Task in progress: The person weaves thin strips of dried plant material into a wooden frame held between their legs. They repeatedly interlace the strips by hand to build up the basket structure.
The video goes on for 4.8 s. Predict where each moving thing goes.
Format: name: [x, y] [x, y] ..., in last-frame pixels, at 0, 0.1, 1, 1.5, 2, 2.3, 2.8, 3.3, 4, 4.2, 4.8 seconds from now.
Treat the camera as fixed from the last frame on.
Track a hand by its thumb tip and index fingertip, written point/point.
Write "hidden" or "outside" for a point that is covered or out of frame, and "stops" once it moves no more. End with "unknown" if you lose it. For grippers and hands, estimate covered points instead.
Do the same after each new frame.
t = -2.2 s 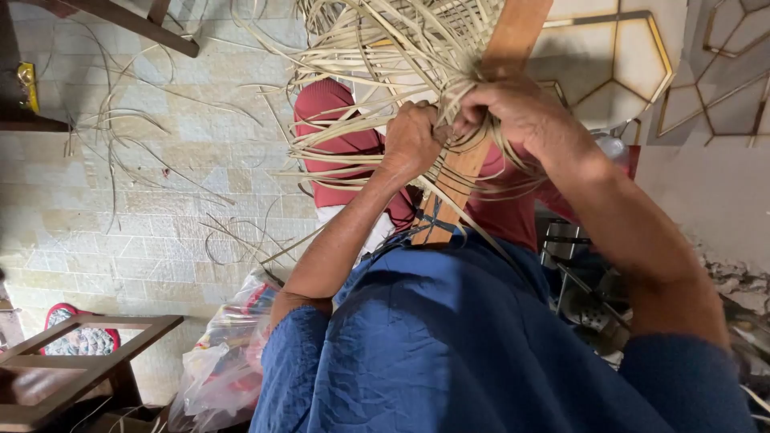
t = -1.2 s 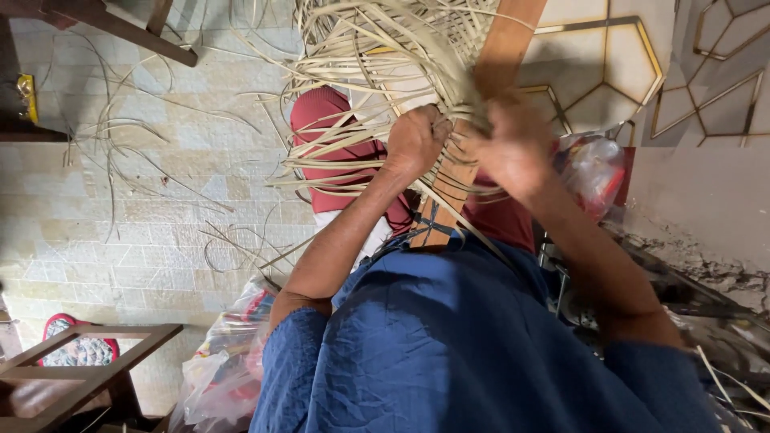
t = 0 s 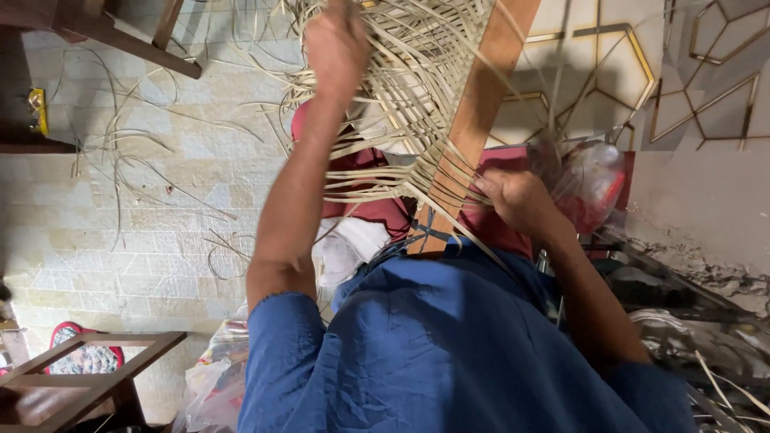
left hand: [337, 14]/[359, 19] [327, 16]/[330, 12] [431, 156]/[416, 165] [453, 156]/[454, 136] [346, 152]/[357, 133] [204, 138]/[119, 156] [436, 139]/[435, 135] [417, 156]/[415, 164] [416, 154]/[426, 154] [423, 153]/[425, 155] [423, 148]/[423, 151]
right hand: [482, 180]/[502, 197] [483, 183]/[487, 188] [446, 133]/[454, 130] [455, 148]/[453, 138] [449, 154]/[451, 148] [466, 123]/[450, 107] [465, 128]/[462, 113] [466, 122]/[460, 106] [436, 131]/[448, 134] [429, 179]/[438, 177] [437, 155]/[449, 157]

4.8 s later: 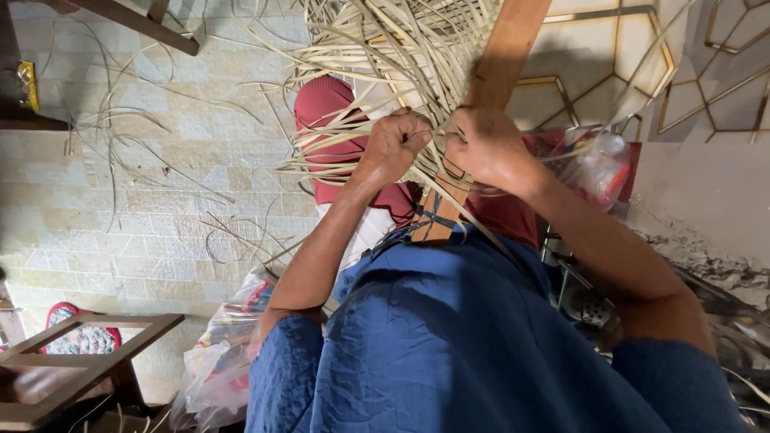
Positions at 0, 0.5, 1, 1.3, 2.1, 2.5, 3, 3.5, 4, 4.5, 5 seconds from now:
left hand: [432, 134]/[432, 136] [428, 136]/[426, 146] [430, 130]/[423, 144] [436, 130]/[420, 144] [437, 133]/[427, 136] [434, 128]/[420, 144] [444, 125]/[428, 140] [444, 128]/[426, 140] [444, 124]/[423, 139] [452, 115]/[422, 135] [450, 120]/[433, 134]
right hand: [445, 141]/[458, 143] [447, 111]/[433, 118] [446, 149]/[455, 146] [446, 152]/[458, 140] [454, 123]/[456, 122] [441, 113]/[446, 124] [454, 145]/[469, 136] [464, 141]/[468, 135] [456, 85]/[453, 79] [460, 139]/[473, 139] [466, 120]/[469, 123]

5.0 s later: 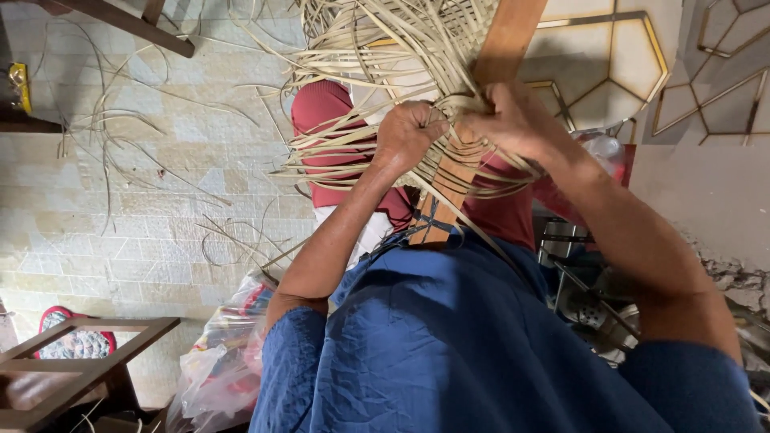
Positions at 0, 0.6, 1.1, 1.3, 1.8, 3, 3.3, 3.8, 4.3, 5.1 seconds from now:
left hand: [447, 123]/[430, 137] [437, 125]/[438, 135] [440, 119]/[434, 125] [443, 115]/[435, 123] [445, 116]/[425, 128] [453, 110]/[443, 116] [392, 47]/[409, 62] [315, 27]/[287, 26] [412, 152]/[412, 148] [319, 189]/[311, 157]
right hand: [462, 124]/[466, 126] [462, 112]/[454, 106] [456, 102]/[466, 110] [457, 105]/[467, 110] [453, 100]/[468, 106] [471, 153]/[481, 123] [479, 160]/[492, 170] [501, 142]/[509, 156] [463, 114]/[471, 93] [459, 112]/[454, 121]

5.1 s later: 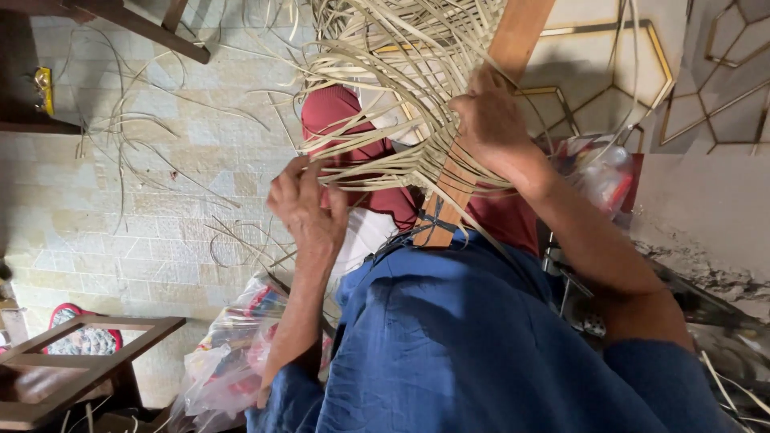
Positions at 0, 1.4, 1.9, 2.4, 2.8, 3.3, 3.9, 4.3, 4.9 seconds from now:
bunch of dried plant strips: [421, 77] [429, 71] [429, 73] [428, 73] [436, 69] [434, 75] [433, 72] [434, 73] [424, 68]
left hand: [329, 188]/[322, 158] [468, 151]/[467, 129] [462, 160]/[465, 109] [281, 104]/[274, 89] [464, 127]/[448, 117] [433, 139]/[431, 140] [445, 115]/[439, 123] [434, 132]/[415, 148] [434, 131]/[440, 126]
right hand: [466, 116]/[461, 125] [472, 124]/[470, 120] [463, 133]/[469, 128] [479, 118]/[481, 117] [484, 117]/[476, 111] [474, 122]/[472, 102] [457, 117]/[467, 121] [520, 84]/[514, 108] [425, 122]/[426, 118]

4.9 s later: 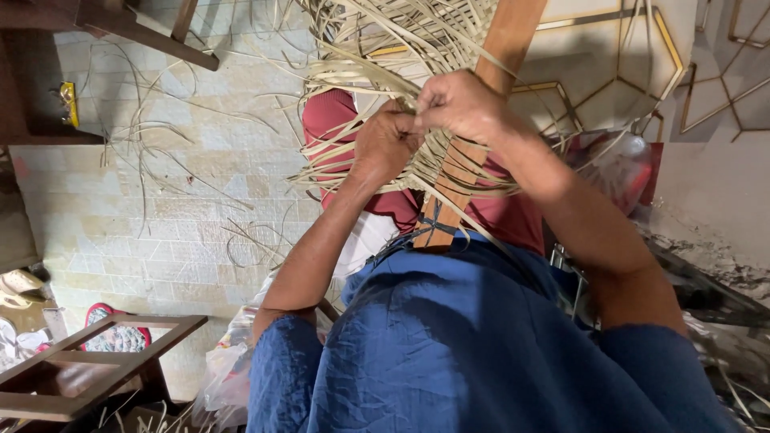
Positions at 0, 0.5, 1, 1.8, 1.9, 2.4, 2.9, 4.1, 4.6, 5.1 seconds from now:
left hand: [428, 132]/[433, 128] [427, 137]/[431, 143] [432, 135]/[429, 141] [432, 138]/[422, 148] [424, 139]/[420, 150] [432, 137]/[429, 149] [434, 131]/[431, 141] [440, 131]/[427, 144] [443, 126]/[426, 142] [444, 128]/[434, 137]
right hand: [416, 124]/[417, 120] [435, 163]/[442, 164] [440, 151]/[451, 150] [444, 99]/[424, 102] [429, 96]/[425, 100] [444, 148]/[450, 147] [447, 139]/[463, 139] [448, 149]/[459, 143] [466, 150]/[475, 149] [460, 124]/[466, 126]

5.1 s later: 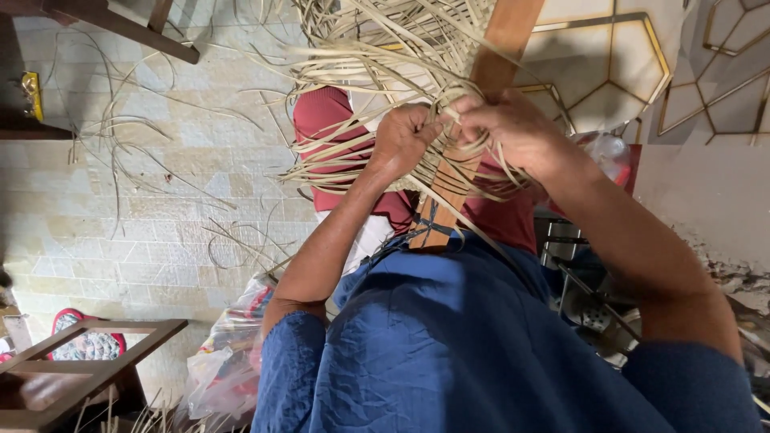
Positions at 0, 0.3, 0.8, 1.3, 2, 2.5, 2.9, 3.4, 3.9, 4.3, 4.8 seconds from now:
left hand: [440, 127]/[430, 137] [443, 131]/[429, 140] [443, 113]/[422, 137] [447, 119]/[433, 131] [455, 114]/[435, 130] [442, 115]/[438, 124] [447, 112]/[437, 128] [449, 121]/[445, 117] [454, 111]/[445, 105] [348, 2]/outside [278, 5]/[274, 9]
right hand: [459, 124]/[464, 126] [447, 85]/[451, 88] [451, 130]/[479, 125] [473, 132]/[479, 117] [464, 111]/[465, 123] [450, 90]/[467, 100] [457, 96]/[464, 108] [620, 90]/[641, 76] [465, 154]/[494, 120] [481, 160]/[493, 170] [587, 124]/[584, 143]

